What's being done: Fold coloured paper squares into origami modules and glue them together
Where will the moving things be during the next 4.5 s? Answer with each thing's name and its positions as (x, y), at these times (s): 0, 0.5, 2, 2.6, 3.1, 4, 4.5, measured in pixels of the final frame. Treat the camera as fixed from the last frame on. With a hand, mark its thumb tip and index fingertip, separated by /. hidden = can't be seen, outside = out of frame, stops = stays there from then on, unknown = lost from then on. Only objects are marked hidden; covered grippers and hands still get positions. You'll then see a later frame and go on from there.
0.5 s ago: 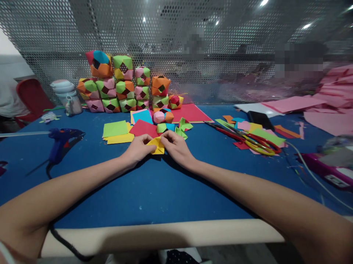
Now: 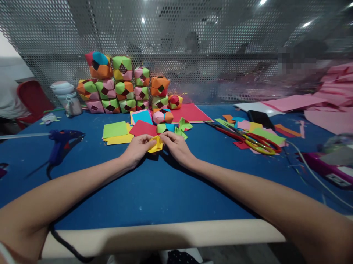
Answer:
left hand: (159, 142)/(156, 144) (158, 142)/(156, 144) (159, 145)/(158, 147) (157, 143)/(155, 146) (156, 139)/(156, 143) (153, 144)/(150, 142) (150, 141)/(148, 139)
right hand: (161, 137)/(159, 142) (159, 139)/(157, 141) (162, 139)/(159, 140) (161, 137)/(159, 143) (158, 141)/(158, 145) (156, 142)/(157, 148) (184, 120)/(176, 118)

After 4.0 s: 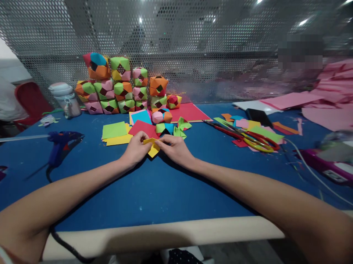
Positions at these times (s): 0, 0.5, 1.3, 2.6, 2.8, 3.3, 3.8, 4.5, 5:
yellow folded paper module: (153, 147) (150, 143) (151, 146) (143, 136) (144, 137) hidden hidden hidden hidden
green folded paper module: (179, 133) (179, 133) (162, 139) (155, 137) (156, 139) (154, 142) stops
left hand: (152, 144)/(149, 143) (150, 142)/(147, 139) (155, 143)/(158, 140) (151, 138)/(152, 132) (152, 139)/(154, 135) (155, 138)/(155, 139) stops
right hand: (156, 142)/(157, 148) (182, 120)/(175, 117) (165, 133)/(166, 134) (160, 142)/(163, 139) (163, 143)/(162, 139) (161, 140)/(160, 144) (162, 141)/(165, 144) (158, 143)/(163, 148) (158, 144)/(163, 151)

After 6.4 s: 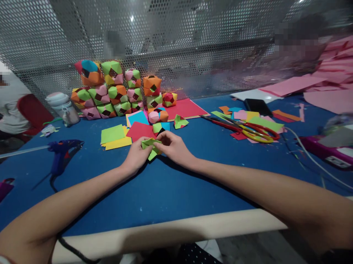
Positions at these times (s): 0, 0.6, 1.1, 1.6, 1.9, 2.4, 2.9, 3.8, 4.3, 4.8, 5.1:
yellow folded paper module: hidden hidden hidden hidden hidden hidden hidden hidden (156, 146) (186, 188) (183, 212)
green folded paper module: (152, 148) (153, 149) (154, 149) (153, 148) (152, 144) (154, 149) (154, 150) (152, 151) (149, 142) (177, 177) (169, 193)
left hand: (155, 146)/(154, 144) (156, 146)/(155, 144) (155, 140)/(159, 141) (151, 139)/(154, 141) (148, 138)/(151, 139) (154, 143)/(157, 142) (154, 146)/(156, 146) (153, 149)/(151, 146) (148, 142)/(147, 140) (172, 174)/(170, 165) (163, 192)/(159, 183)
right hand: (155, 144)/(158, 144) (159, 142)/(156, 145) (160, 143)/(156, 146) (157, 141)/(157, 139) (155, 148)/(153, 137) (157, 147)/(153, 140) (156, 146)/(155, 143) (155, 148)/(158, 147) (159, 136)/(161, 146) unknown

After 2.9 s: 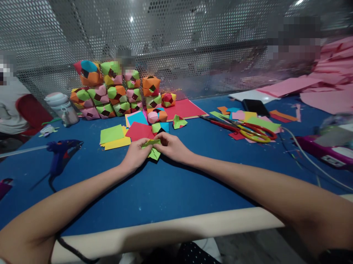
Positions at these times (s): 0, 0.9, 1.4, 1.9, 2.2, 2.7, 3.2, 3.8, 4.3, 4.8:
yellow folded paper module: hidden hidden (155, 146) (184, 187) (181, 210) outside (98, 240) (126, 156) (145, 171) (146, 170)
green folded paper module: (153, 150) (151, 151) (149, 142) (176, 176) (167, 191) outside (81, 235) (119, 154) (136, 168) (137, 168)
blue hot glue gun: (61, 152) (61, 152) (61, 152) (61, 152) (61, 152) (62, 155) (98, 146) (150, 148) (151, 146) (152, 145)
left hand: (153, 146)/(155, 146) (152, 149)/(150, 146) (147, 142)/(146, 140) (170, 174)/(169, 165) (161, 191)/(158, 181) (125, 254)/(119, 242) (84, 222)/(79, 216) (118, 156)/(117, 150) (137, 166)/(133, 161) (139, 163)/(138, 157)
right hand: (155, 146)/(154, 143) (154, 148)/(157, 147) (158, 136)/(160, 146) unknown

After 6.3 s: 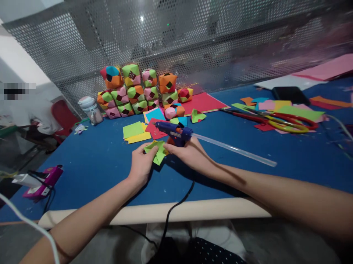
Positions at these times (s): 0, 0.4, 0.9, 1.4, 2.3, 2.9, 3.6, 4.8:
yellow folded paper module: (166, 152) hidden hidden hidden (158, 147) (158, 147) (159, 147) hidden
green folded paper module: (158, 153) (161, 156) (162, 156) (160, 153) (150, 148) (160, 155) (150, 148) (150, 151)
blue hot glue gun: (175, 133) (173, 135) (175, 134) (175, 134) (174, 135) (174, 132) (176, 142) (170, 150)
left hand: (159, 147)/(157, 145) (163, 150)/(159, 154) (164, 148)/(162, 149) (163, 150)/(159, 148) (154, 146)/(148, 144) (165, 151)/(163, 146) (155, 146)/(149, 143) (154, 149)/(150, 147)
right hand: (167, 144)/(169, 147) (167, 148)/(171, 150) (168, 146)/(172, 149) (168, 146)/(171, 149) (167, 146)/(168, 147) (169, 145)/(172, 147) (168, 150)/(169, 149) (168, 156)/(174, 157)

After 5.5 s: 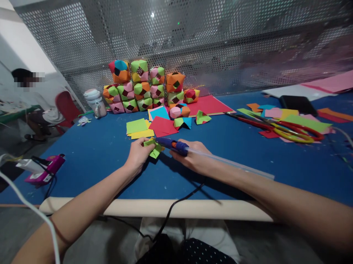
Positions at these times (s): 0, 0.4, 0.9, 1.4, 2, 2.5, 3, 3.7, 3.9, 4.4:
yellow folded paper module: hidden hidden hidden (160, 146) (162, 148) (174, 158) (180, 164) (180, 166) (181, 168) (183, 167)
green folded paper module: (154, 148) (155, 148) (155, 149) (153, 146) (153, 147) (164, 156) (168, 161) stops
blue hot glue gun: (174, 147) (177, 147) (176, 147) (181, 139) (180, 140) (178, 136) stops
left hand: (157, 145)/(153, 144) (156, 145)/(153, 144) (156, 146)/(153, 145) (156, 144)/(152, 142) (159, 147)/(156, 142) (171, 153)/(164, 149) (171, 152)/(167, 151) (168, 151)/(166, 152) (169, 152)/(167, 154) (171, 152)/(169, 154)
right hand: (172, 152)/(178, 155) (174, 153)/(179, 154) (175, 154)/(179, 154) (176, 147)/(178, 151) (178, 147)/(193, 154) (174, 151)/(177, 149) (173, 150)/(174, 153) (175, 150)/(174, 154) (174, 152)/(175, 151) (176, 150)/(175, 149)

